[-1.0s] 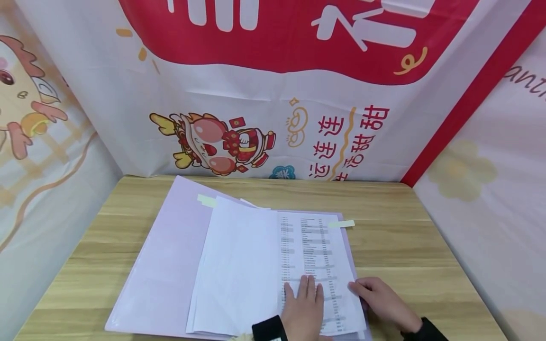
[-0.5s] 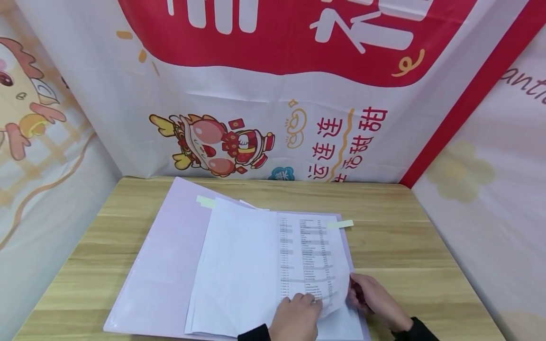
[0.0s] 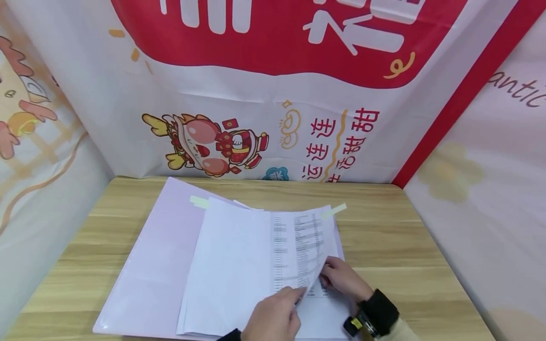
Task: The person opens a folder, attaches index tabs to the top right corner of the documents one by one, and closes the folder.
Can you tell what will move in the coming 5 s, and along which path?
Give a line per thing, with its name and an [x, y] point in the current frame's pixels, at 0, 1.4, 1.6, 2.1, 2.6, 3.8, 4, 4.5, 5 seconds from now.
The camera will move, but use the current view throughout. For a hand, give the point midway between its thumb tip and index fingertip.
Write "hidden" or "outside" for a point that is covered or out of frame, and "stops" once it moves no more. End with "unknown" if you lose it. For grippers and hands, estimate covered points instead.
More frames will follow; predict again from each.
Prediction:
printed white document pages: [304, 261] [234, 269] [232, 268] [229, 270] [230, 270] [231, 265] stops
left hand: [295, 302] [193, 298] [189, 303] [184, 313] [191, 312] [255, 304] [271, 311] stops
right hand: [311, 267] [253, 257] [253, 258] [250, 259] [251, 259] [288, 284] [297, 292] [316, 325] outside

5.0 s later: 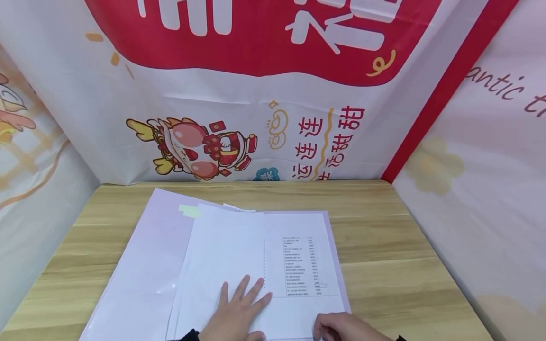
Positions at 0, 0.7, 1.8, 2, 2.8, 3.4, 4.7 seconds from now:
pale green sticky tab pad: hidden hidden hidden hidden [310, 322] [308, 286] [303, 280]
left hand: [266, 315] [265, 312] [265, 312] [265, 313] [272, 305] [291, 279] [291, 277]

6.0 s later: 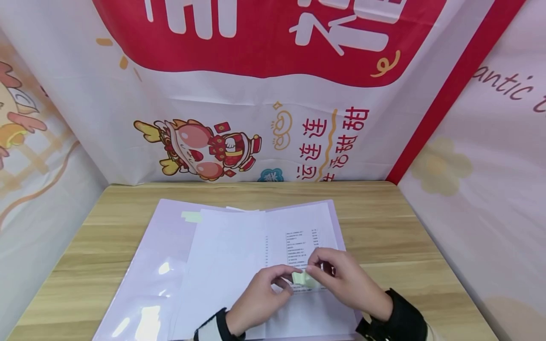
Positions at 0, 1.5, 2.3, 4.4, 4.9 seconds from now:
right hand: [301, 271] [310, 273] [318, 273] stops

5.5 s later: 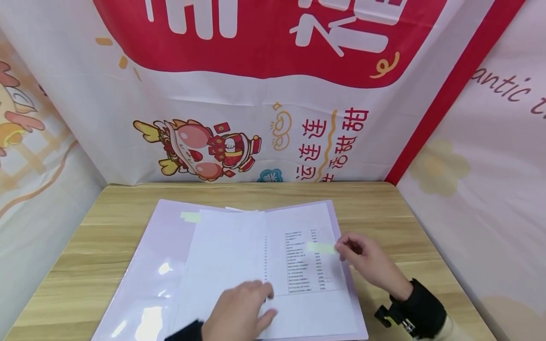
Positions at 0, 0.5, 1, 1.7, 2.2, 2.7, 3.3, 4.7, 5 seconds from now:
pale green index tab: [322, 248] [328, 219] [332, 210] [329, 222] [329, 223] [329, 223] [326, 224] stops
left hand: [273, 306] [314, 236] [319, 241] stops
right hand: [332, 248] [336, 220] [338, 211] [334, 221] [332, 220] [332, 221] [331, 222] [322, 224] [326, 223]

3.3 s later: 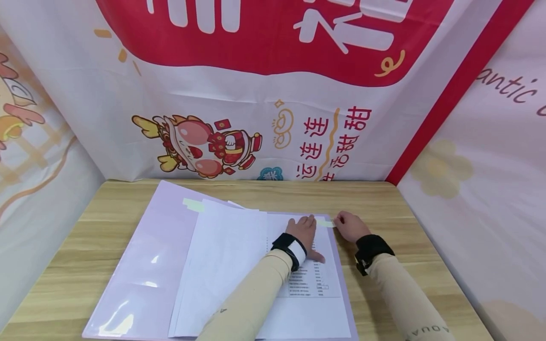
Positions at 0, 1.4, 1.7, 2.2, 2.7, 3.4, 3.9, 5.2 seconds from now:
lilac folder: [225, 272] [225, 272] [225, 272] [225, 272] [225, 272] [225, 272] [225, 272] [238, 271]
pale green index tab: [327, 224] [321, 222] [323, 223] [322, 223] [321, 223] [321, 224] [321, 224] [334, 198]
left hand: [316, 239] [315, 238] [316, 240] [315, 240] [315, 241] [315, 241] [312, 238] [171, 280]
right hand: [332, 221] [322, 223] [326, 222] [318, 221] [321, 222] [323, 223] [325, 223] [278, 257]

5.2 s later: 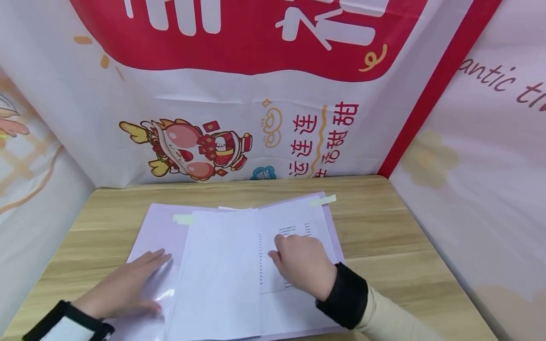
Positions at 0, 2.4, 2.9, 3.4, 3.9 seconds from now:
printed white document pages: [222, 272] hidden [222, 255] [243, 258] [285, 258]
left hand: [166, 284] [162, 305] stops

